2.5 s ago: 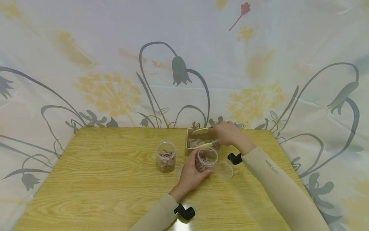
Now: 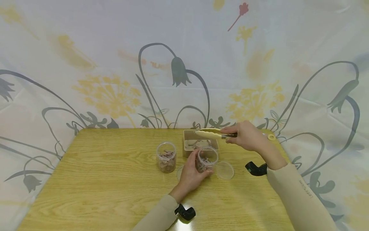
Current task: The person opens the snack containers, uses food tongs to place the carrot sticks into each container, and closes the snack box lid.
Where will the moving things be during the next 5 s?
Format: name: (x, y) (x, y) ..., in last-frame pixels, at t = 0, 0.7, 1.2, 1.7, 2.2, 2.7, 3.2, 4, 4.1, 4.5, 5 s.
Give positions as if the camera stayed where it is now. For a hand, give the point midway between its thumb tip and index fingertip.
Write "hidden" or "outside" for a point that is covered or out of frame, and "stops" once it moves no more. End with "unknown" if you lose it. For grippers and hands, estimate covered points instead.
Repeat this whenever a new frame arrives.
metal tongs with yellow tips: (226, 135) (235, 159) (236, 163) (235, 163) (240, 142) (222, 136) (215, 135) (211, 136) (211, 136) (211, 138) (218, 134)
right hand: (224, 137) (233, 160) (233, 164) (233, 163) (238, 142) (220, 138) (215, 139) (212, 139) (212, 139) (213, 138) (217, 135)

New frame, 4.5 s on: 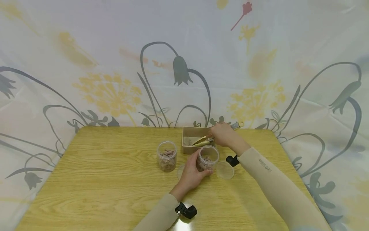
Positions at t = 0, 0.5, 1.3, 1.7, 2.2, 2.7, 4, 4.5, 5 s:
metal tongs with yellow tips: (212, 138) (219, 133) (241, 149) (240, 157) (243, 150) (231, 141) (208, 136) (220, 132) (240, 147)
right hand: (213, 138) (218, 135) (238, 151) (237, 158) (242, 152) (229, 141) (208, 137) (217, 133) (239, 148)

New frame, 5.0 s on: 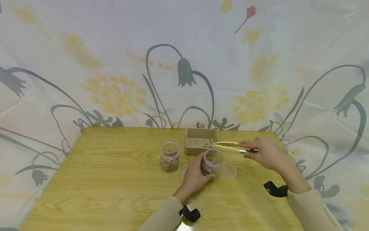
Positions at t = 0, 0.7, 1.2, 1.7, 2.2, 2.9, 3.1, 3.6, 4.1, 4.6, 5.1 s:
metal tongs with yellow tips: (243, 148) (250, 157) (255, 163) (253, 165) (253, 165) stops
left hand: (212, 163) (212, 161) (211, 162) (212, 162) (211, 162) (213, 160) (214, 157) stops
right hand: (242, 150) (248, 157) (254, 161) (251, 163) (253, 161) (254, 160) (257, 159) (267, 160) (237, 167) (226, 169) (224, 171)

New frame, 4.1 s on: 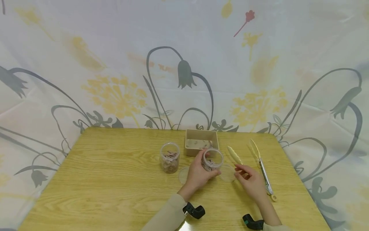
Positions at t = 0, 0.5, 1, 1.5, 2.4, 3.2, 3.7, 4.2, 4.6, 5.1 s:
clear plastic snack jar: (212, 162) (211, 161) (212, 162) (212, 162) (214, 161) (217, 165) stops
round clear plastic lid: (227, 174) (228, 174) (228, 175) (228, 175) (227, 156) (225, 162) stops
left hand: (216, 159) (216, 159) (216, 159) (216, 160) (219, 159) (221, 163) (222, 164) stops
right hand: (236, 169) (225, 170) (224, 173) (226, 171) (225, 154) (225, 161) (229, 157) (225, 160) stops

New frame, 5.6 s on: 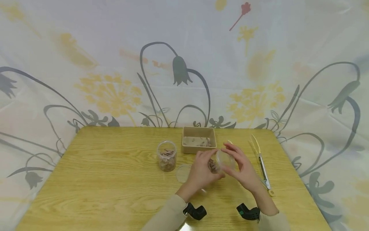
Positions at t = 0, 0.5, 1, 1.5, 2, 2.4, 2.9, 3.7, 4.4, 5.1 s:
right hand: (223, 158) (224, 156) (223, 158) (229, 160) (225, 158) (227, 154) (225, 156) (226, 158) (226, 160) (230, 148)

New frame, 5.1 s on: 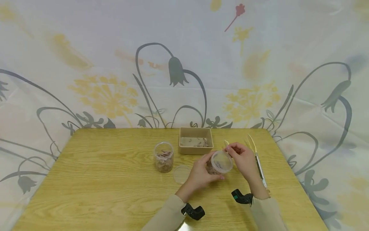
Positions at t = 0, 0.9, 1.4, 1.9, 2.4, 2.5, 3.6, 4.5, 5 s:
clear plastic snack jar: (164, 158) (164, 158) (164, 158) (164, 158) (164, 158) (164, 158) (164, 157) (165, 160) (165, 168)
round clear plastic lid: (182, 174) (182, 174) (182, 174) (182, 174) (182, 174) (182, 174) (181, 175) (184, 168) (186, 166)
left hand: (223, 164) (212, 160) (200, 164) (186, 172) (164, 169) (159, 165) (166, 156) (167, 161) (169, 167)
right hand: (227, 148) (222, 149) (224, 151) (207, 161) (190, 176) (186, 177) (181, 173) (185, 165) (186, 162)

